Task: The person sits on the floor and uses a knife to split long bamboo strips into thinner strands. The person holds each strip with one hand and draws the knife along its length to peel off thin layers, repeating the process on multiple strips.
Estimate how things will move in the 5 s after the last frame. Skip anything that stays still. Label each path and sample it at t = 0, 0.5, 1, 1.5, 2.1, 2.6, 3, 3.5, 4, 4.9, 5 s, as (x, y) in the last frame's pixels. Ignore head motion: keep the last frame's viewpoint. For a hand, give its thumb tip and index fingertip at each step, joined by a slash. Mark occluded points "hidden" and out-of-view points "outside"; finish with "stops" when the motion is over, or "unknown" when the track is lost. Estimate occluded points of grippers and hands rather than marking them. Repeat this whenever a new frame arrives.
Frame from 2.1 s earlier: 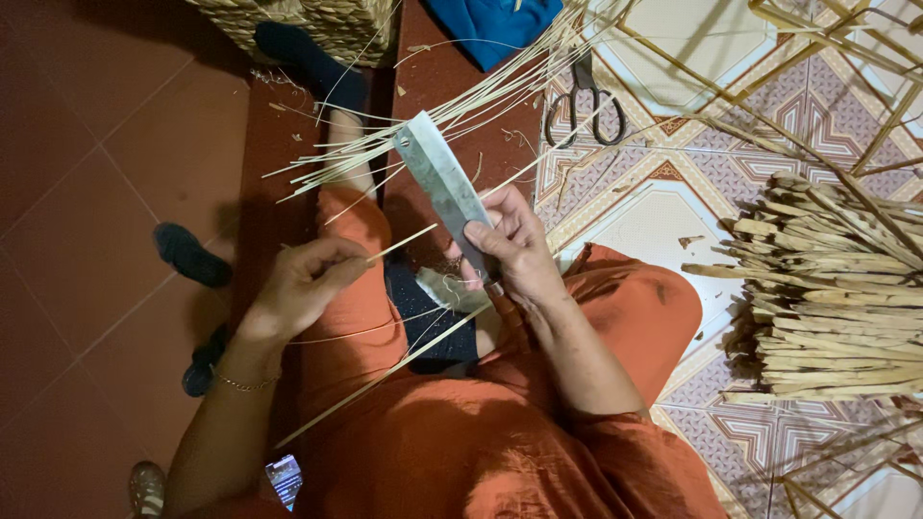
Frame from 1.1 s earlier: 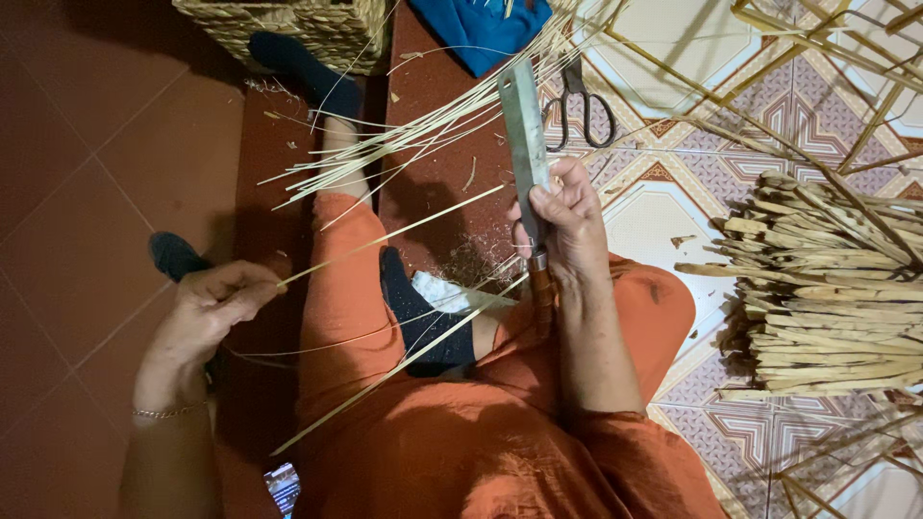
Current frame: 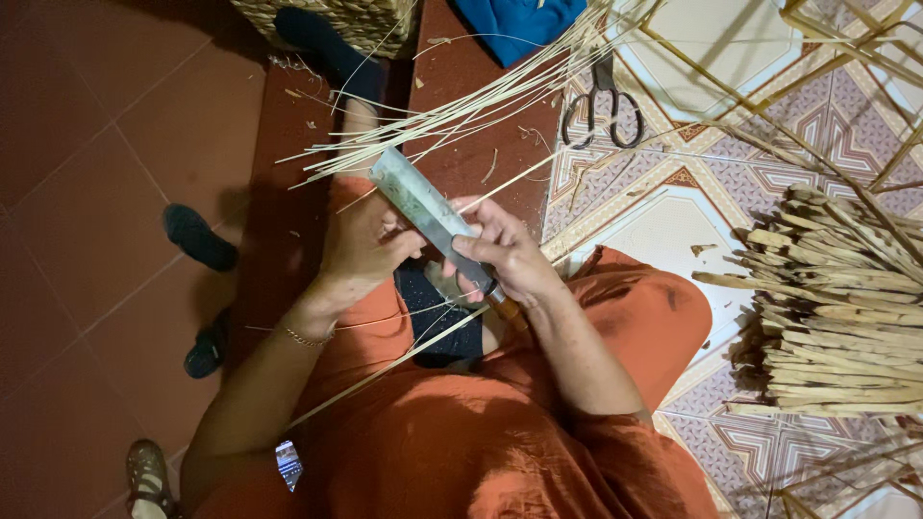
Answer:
knife with wooden handle: (456, 245) (456, 244) (465, 238) (552, 192) (452, 246) (495, 218) (469, 224) (474, 231) (530, 206) (599, 185) (611, 182)
thin bamboo strip: (479, 202) (470, 200) (473, 201) (464, 209) (470, 209) (454, 220) (435, 229) (436, 230) (443, 217) (426, 216) (418, 217)
left hand: (425, 232)/(420, 215) (400, 257)/(404, 258) (397, 261)/(400, 263) (364, 268)/(375, 267) (401, 264)/(407, 262) (365, 276)/(372, 280) (371, 268)/(376, 264) (365, 274)/(371, 274) (284, 286)/(296, 281) (182, 301)/(197, 292) (168, 304)/(182, 296)
right hand: (461, 236)/(450, 208) (459, 238)/(452, 219) (465, 233)/(464, 215) (543, 183)/(547, 170) (452, 247)/(449, 226) (497, 214)/(503, 194) (471, 227)/(476, 208) (474, 230)/(474, 210) (531, 197)/(543, 178) (607, 176)/(618, 157) (620, 169)/(629, 154)

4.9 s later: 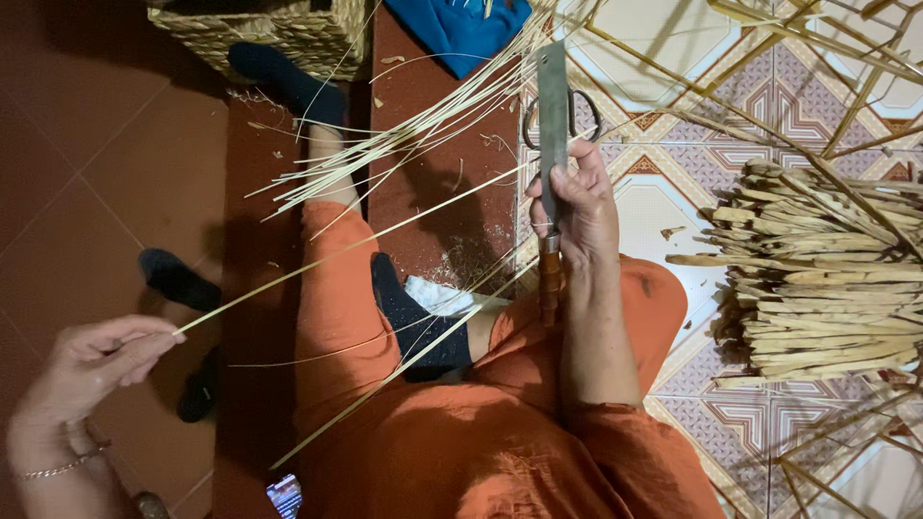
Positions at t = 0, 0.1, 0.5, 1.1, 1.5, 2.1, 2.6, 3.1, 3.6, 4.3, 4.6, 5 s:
knife with wooden handle: (552, 180) (565, 176) (635, 176) (650, 188) (647, 187) (645, 191) (633, 190) (636, 191) (638, 190) (621, 188) (595, 175) (512, 202)
thin bamboo strip: (389, 231) (382, 233) (296, 176) (397, 132) (421, 225) (447, 130) hidden hidden hidden hidden hidden hidden
bamboo strip with split end: hidden hidden hidden hidden hidden hidden hidden hidden (327, 58) (359, 11) (376, 29) (445, 105)
left hand: (158, 344)/(173, 333) (144, 349)/(158, 339) (141, 297)/(153, 282) (248, 195)/(253, 188) (227, 268)/(231, 260) (365, 176)/(368, 177) (513, 110)/(515, 99) (491, 41)/(509, 36) (295, 40)/(305, 40) (338, 52)/(347, 45) (353, 50)/(355, 26) (418, 125)/(422, 121)
right hand: (559, 170)/(567, 151) (571, 162)/(579, 146) (658, 148)/(652, 150) (678, 157)/(672, 152) (675, 157)/(669, 156) (673, 161)/(668, 157) (662, 160)/(654, 150) (668, 162)/(664, 153) (664, 162)/(663, 153) (642, 156)/(640, 149) (606, 150)/(607, 133) (516, 183)/(508, 135)

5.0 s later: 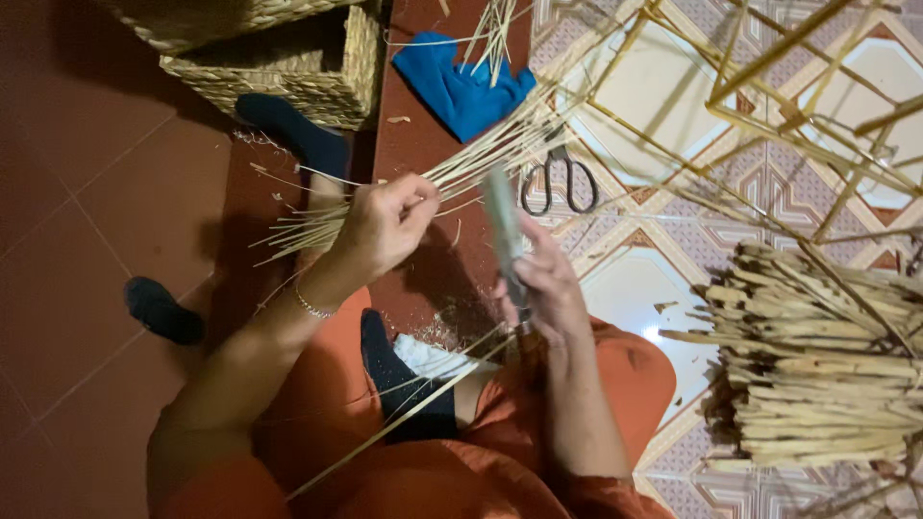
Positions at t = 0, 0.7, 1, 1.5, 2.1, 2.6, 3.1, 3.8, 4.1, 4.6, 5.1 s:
knife with wooden handle: (515, 277) (538, 270) (639, 259) (517, 273) (473, 298) (499, 281) (507, 281) (487, 307) (489, 302) (513, 291) (532, 290)
bamboo strip with split end: (454, 183) (473, 224) (461, 210) (457, 251) (478, 243) (444, 260) (452, 254) (477, 236) (480, 235) (454, 246) (463, 237)
left hand: (427, 200)/(431, 197) (439, 242)/(445, 234) (412, 239)/(419, 232) (396, 278)/(403, 273) (422, 277)/(419, 285) (401, 280)/(413, 274) (404, 283)/(410, 292) (396, 281)/(406, 285) (396, 282)/(402, 280) (400, 283)/(405, 290) (403, 283)/(411, 291)
right hand: (520, 262)/(513, 210) (540, 267)/(540, 209) (645, 245)/(665, 195) (522, 269)/(510, 219) (475, 290)/(459, 248) (506, 277)/(486, 229) (515, 279)/(506, 221) (493, 300)/(482, 245) (489, 294)/(478, 252) (514, 279)/(505, 221) (538, 276)/(511, 226)

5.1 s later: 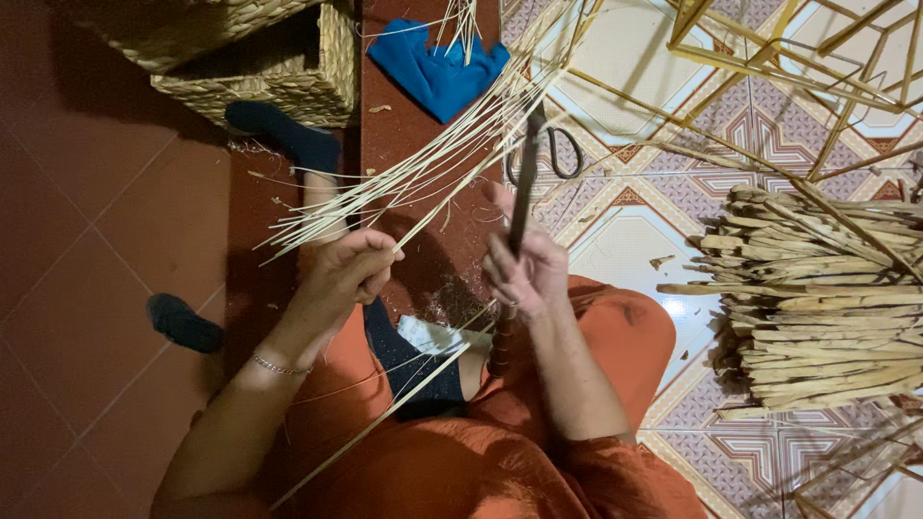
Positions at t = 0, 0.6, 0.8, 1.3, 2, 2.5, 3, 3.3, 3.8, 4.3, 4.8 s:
knife with wooden handle: (515, 245) (477, 252) (478, 251) (493, 248) (474, 260) (467, 266) (475, 257) (480, 253) (486, 254) (548, 219) (598, 243)
bamboo strip with split end: (444, 202) (424, 217) (426, 217) (435, 208) (422, 217) (409, 233) (420, 219) (424, 217) (430, 217) (425, 225) (380, 193)
left hand: (390, 252)/(399, 260) (387, 251)/(397, 258) (388, 252)/(397, 257) (387, 252)/(397, 259) (384, 252)/(395, 260) (384, 253)/(395, 261) (383, 254)/(394, 262) (384, 257)/(394, 264) (385, 261)/(396, 266) (368, 259)/(377, 263) (313, 239)/(320, 233)
right hand: (519, 229)/(488, 184) (477, 237)/(462, 189) (479, 235)/(475, 182) (494, 229)/(490, 177) (475, 243)/(457, 191) (469, 250)/(459, 186) (476, 242)/(459, 193) (481, 239)/(468, 187) (489, 238)/(480, 184) (550, 205)/(569, 154) (612, 199)/(617, 145)

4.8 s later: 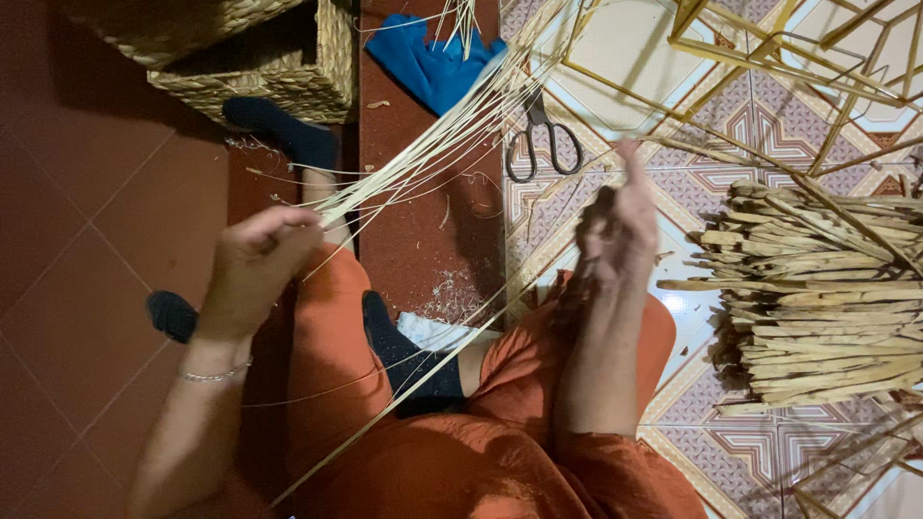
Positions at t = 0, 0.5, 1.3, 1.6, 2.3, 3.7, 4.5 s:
knife with wooden handle: (603, 238) (471, 251) (439, 271) (453, 258) (496, 238) (495, 242) (607, 238)
bamboo strip with split end: (382, 187) (395, 244) (388, 258) (396, 250) (386, 254) (429, 224) (342, 201)
left hand: (314, 234)/(322, 228) (356, 268)/(362, 258) (384, 274)/(385, 253) (377, 272)/(384, 259) (357, 266)/(369, 255) (414, 235)/(421, 224) (325, 214)/(329, 198)
right hand: (618, 193)/(624, 137) (467, 232)/(444, 203) (434, 255)/(413, 230) (448, 241)/(427, 217) (495, 223)/(481, 186) (491, 216)/(482, 199) (629, 174)/(636, 149)

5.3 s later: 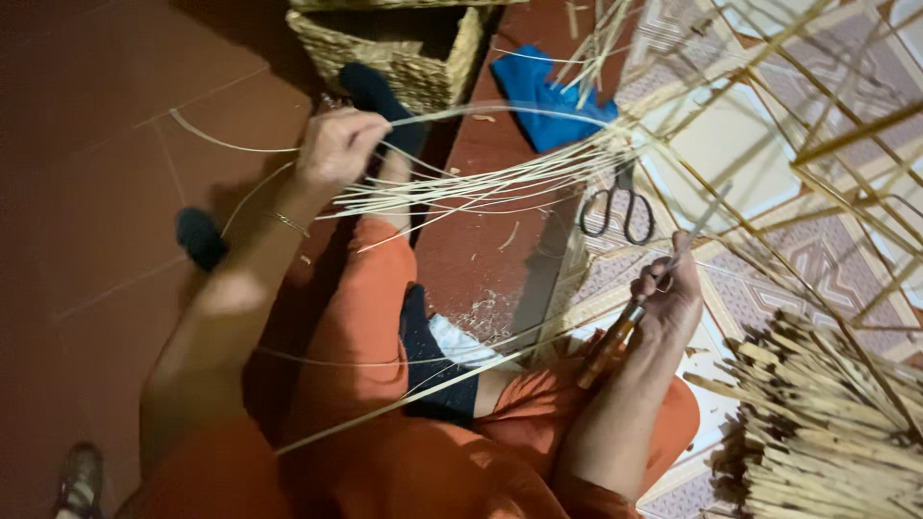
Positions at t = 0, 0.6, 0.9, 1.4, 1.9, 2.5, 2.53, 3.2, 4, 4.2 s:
knife with wooden handle: (652, 288) (653, 266) (654, 264) (652, 263) (661, 259) (662, 265) (662, 265) (660, 263) (677, 260) (674, 266)
bamboo strip with split end: (404, 121) (417, 54) (417, 87) (433, 98) (436, 106) (451, 102) (453, 99) (491, 82) hidden hidden
long bamboo strip: (425, 394) (425, 394) (425, 394) (425, 394) (425, 394) (425, 394) (425, 394) (425, 394) (425, 394) (469, 353)
left hand: (378, 127)/(381, 125) (407, 58)/(409, 53) (404, 92)/(408, 87) (420, 104)/(423, 105) (415, 118)/(417, 104) (486, 135)/(485, 128) (491, 134)/(490, 127) (501, 102)/(505, 92) (482, 335)/(471, 328) (465, 335)/(458, 334)
right hand: (686, 249)/(675, 234) (680, 234)/(671, 217) (679, 231)/(669, 216) (675, 230)/(669, 217) (688, 233)/(680, 216) (687, 237)/(684, 221) (688, 237)/(685, 221) (686, 237)/(681, 222) (714, 227)/(706, 224) (717, 229)/(712, 220)

